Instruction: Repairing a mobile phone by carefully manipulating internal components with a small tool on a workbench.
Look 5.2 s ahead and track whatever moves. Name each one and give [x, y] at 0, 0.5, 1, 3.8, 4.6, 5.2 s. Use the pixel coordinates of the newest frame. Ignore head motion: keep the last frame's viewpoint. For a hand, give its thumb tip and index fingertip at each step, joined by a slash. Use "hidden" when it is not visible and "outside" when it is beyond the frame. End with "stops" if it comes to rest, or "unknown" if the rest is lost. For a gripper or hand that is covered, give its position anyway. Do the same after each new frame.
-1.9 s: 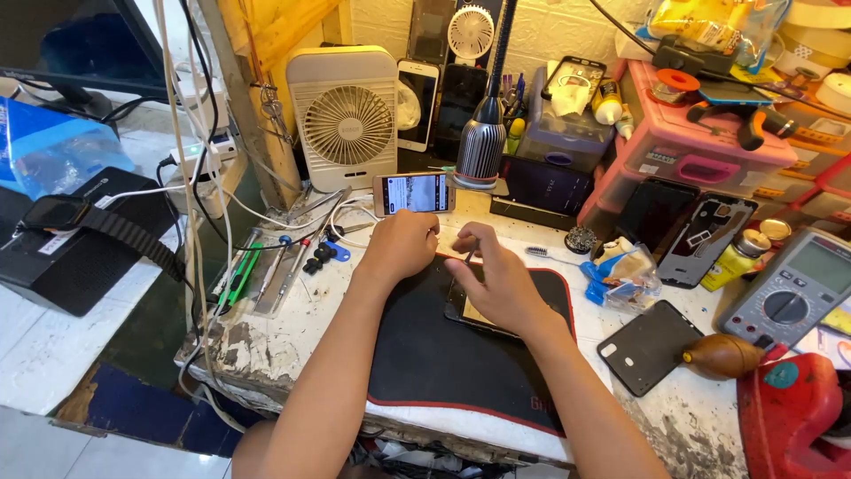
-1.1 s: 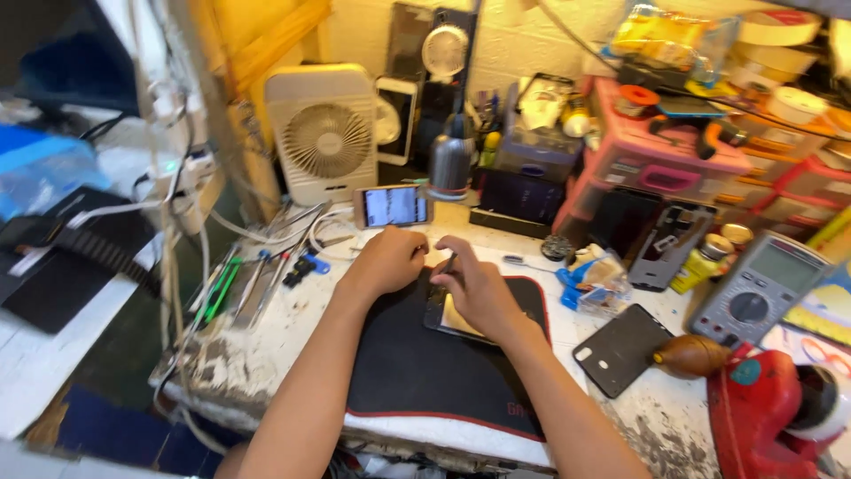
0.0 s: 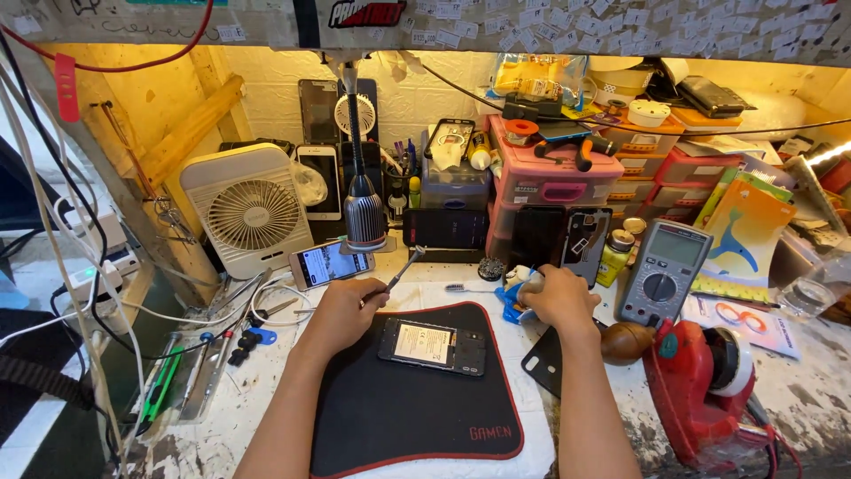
bread in blue wrapper: [520, 293] [514, 268] [493, 383] [496, 415] [524, 281] [534, 307]
right hand: [528, 295]/[540, 270] [505, 272]/[515, 247] [512, 361]/[507, 337] [535, 434]/[544, 451] [524, 272]/[535, 258] [538, 309]/[542, 288]

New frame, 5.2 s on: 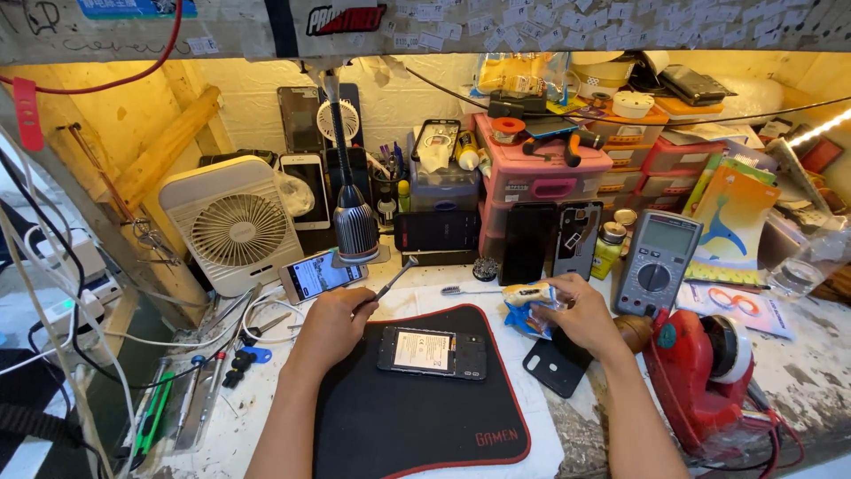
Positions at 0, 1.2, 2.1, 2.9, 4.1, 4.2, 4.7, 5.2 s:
small silver screwdriver: [391, 283] [388, 284] [390, 284] [390, 285] [401, 284] [405, 281] [410, 297] [419, 288]
left hand: [370, 304]/[375, 293] [368, 309]/[372, 297] [369, 307]/[374, 295] [368, 308]/[374, 297] [378, 297]/[383, 291] [382, 295]/[389, 290] [391, 307]/[399, 299] [396, 309]/[402, 300]
right hand: [535, 308]/[538, 286] [535, 311]/[530, 294] [531, 307]/[528, 290] [528, 319]/[523, 277] [484, 279]/[487, 255] [433, 282]/[442, 237] [404, 298]/[413, 279] [401, 298]/[421, 273]

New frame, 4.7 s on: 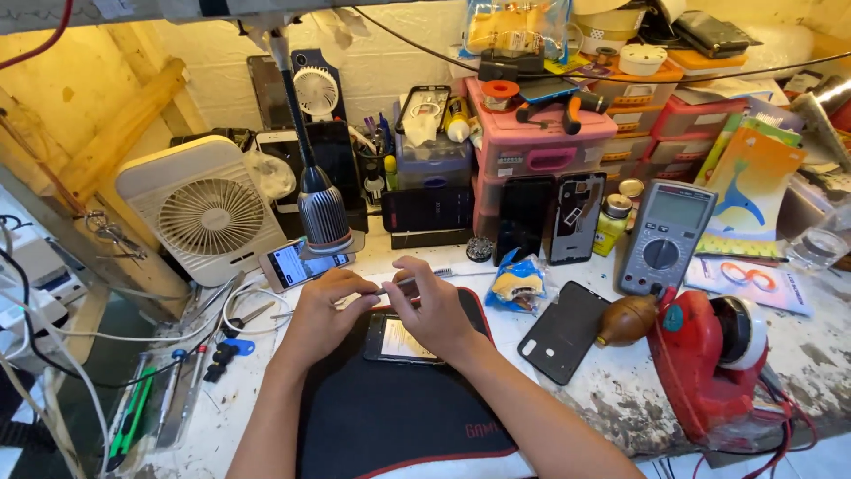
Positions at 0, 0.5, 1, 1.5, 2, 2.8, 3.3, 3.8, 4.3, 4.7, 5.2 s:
small silver screwdriver: [392, 286] [401, 277] [395, 290] [383, 293] [381, 292] [390, 285] [408, 265] stops
left hand: [372, 297]/[381, 288] [377, 300]/[384, 290] [343, 315]/[349, 309] [342, 334]/[348, 327] [342, 334]/[347, 326] [354, 314]/[359, 306] [355, 283]/[358, 274] [354, 280]/[355, 271] [354, 284]/[356, 273] stops
right hand: [386, 288]/[395, 267] [383, 288]/[403, 261] [384, 301]/[396, 279] [372, 305]/[382, 283] [372, 305]/[381, 283] [375, 292]/[393, 268] [396, 262]/[428, 244] [399, 260]/[432, 239] [398, 261]/[430, 240] [395, 265]/[428, 240] [391, 269]/[422, 243]

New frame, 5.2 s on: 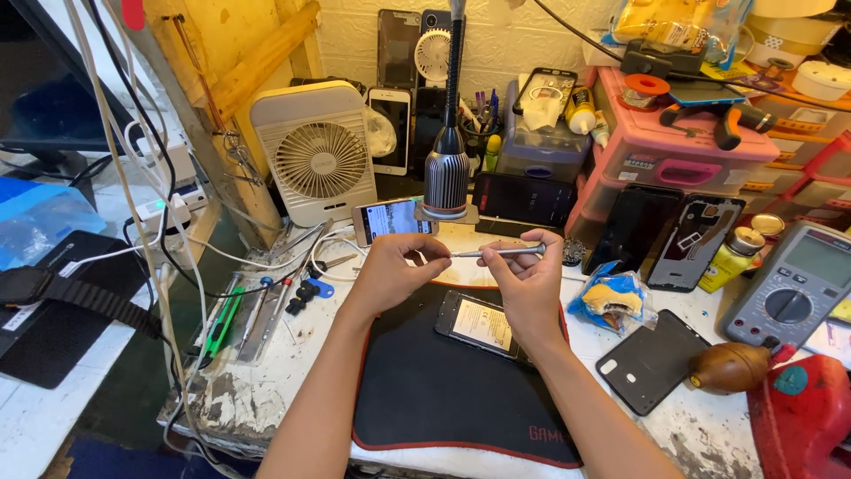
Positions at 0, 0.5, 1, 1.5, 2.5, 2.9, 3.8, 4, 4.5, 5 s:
small silver screwdriver: [503, 251] [510, 262] [468, 295] [467, 294] [466, 290] [446, 298] [442, 300] [449, 297] [462, 293] [474, 276]
left hand: [448, 264]/[451, 252] [423, 267]/[426, 264] [430, 269]/[425, 278] [428, 268]/[424, 281] [426, 269]/[423, 281] [426, 269]/[422, 280] [427, 271]/[424, 281] [429, 270]/[424, 282] [435, 277]/[434, 279] [454, 292]/[450, 289]
right hand: [487, 253]/[525, 234] [491, 261]/[524, 240] [455, 304]/[460, 281] [455, 306]/[458, 281] [457, 305]/[457, 279] [424, 308]/[442, 280] [444, 314]/[439, 294] [434, 314]/[446, 281] [457, 309]/[453, 284] [465, 283]/[474, 264]

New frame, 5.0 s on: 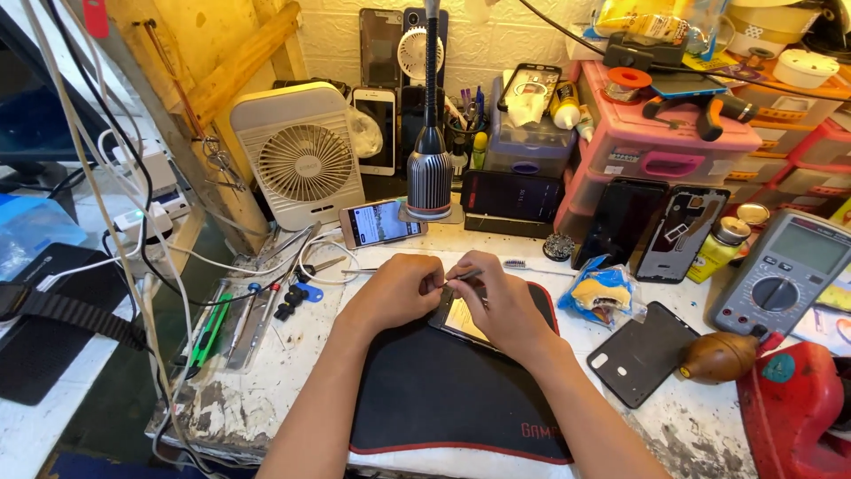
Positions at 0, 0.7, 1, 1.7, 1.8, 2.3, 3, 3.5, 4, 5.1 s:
small silver screwdriver: [463, 275] [463, 278] [464, 277] [460, 278] [460, 277] [464, 276] [472, 270] [485, 264] [494, 258] [506, 262]
left hand: [444, 292]/[439, 289] [442, 293]/[441, 291] [443, 295]/[440, 292] [442, 297]/[440, 293] [442, 295]/[440, 293] [447, 295]/[443, 291] [449, 289]/[447, 282] [455, 284]/[452, 277] [450, 274]/[455, 266] [467, 291]/[478, 274]
right hand: [454, 283]/[462, 263] [454, 283]/[459, 261] [453, 283]/[458, 263] [451, 284]/[452, 264] [453, 283]/[453, 263] [459, 281]/[460, 260] [466, 275]/[472, 253] [470, 271]/[488, 248] [485, 259]/[512, 239] [491, 271]/[507, 240]

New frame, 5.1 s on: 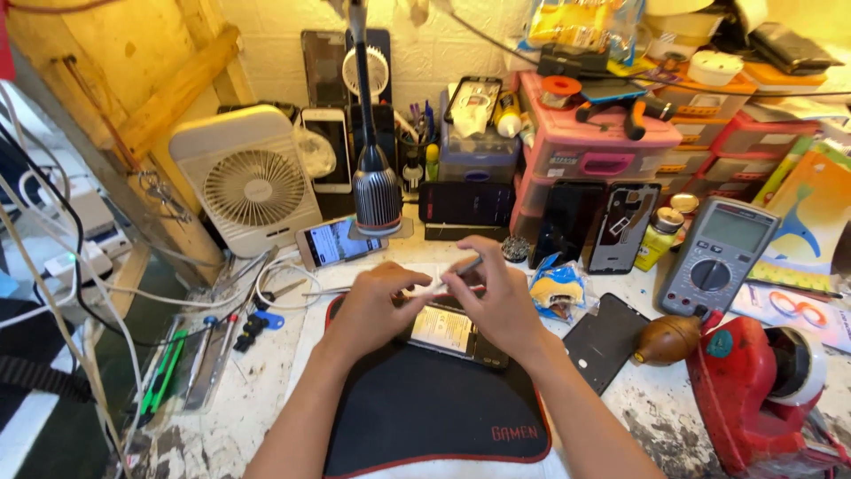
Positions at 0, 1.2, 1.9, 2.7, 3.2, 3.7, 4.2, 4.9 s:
small silver screwdriver: [460, 267] [493, 289] [489, 289] [484, 289] [479, 294] [481, 297] [477, 290] [448, 291]
left hand: [426, 300]/[435, 281] [447, 364]/[450, 322] [445, 365]/[447, 321] [391, 314]/[395, 311] [391, 321]/[397, 318] [392, 332]/[399, 329] [395, 320]/[398, 317] [391, 303]/[387, 307]
right hand: [446, 278]/[459, 246] [479, 299]/[476, 267] [462, 308]/[458, 275] [469, 302]/[475, 278] [472, 315]/[463, 284] [482, 310]/[475, 291] [468, 301]/[475, 279] [438, 299]/[448, 279]

